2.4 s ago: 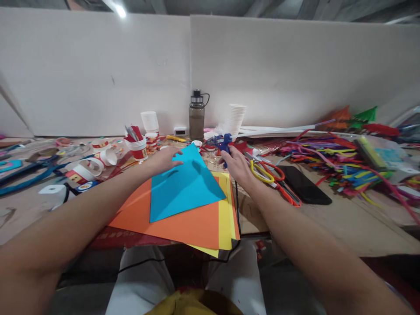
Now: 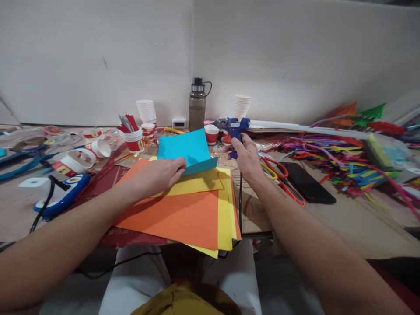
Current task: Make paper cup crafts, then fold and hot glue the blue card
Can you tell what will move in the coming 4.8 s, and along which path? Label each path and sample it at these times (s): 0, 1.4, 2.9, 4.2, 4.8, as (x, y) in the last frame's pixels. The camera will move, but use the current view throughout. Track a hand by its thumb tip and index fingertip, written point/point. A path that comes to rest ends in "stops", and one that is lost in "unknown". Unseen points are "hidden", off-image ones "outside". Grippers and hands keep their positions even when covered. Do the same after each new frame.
blue card sheet: (188, 154) (180, 150) stops
blue hot glue gun: hidden (217, 156) (221, 154) (174, 166) (225, 156)
left hand: (183, 172)/(183, 171) (170, 166)/(171, 163) (169, 158)/(172, 158) (162, 150)/(165, 164) (164, 151)/(168, 164)

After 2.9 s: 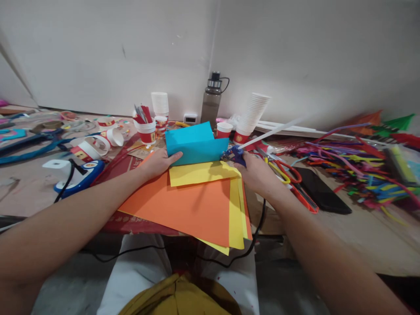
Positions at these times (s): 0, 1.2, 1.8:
blue hot glue gun: (235, 153) (188, 161) (239, 155)
left hand: (183, 153)/(184, 153) (177, 144)/(178, 159) (178, 145)/(180, 159)
right hand: (233, 162)/(238, 158) (190, 170)/(192, 167) (235, 161)/(241, 163)

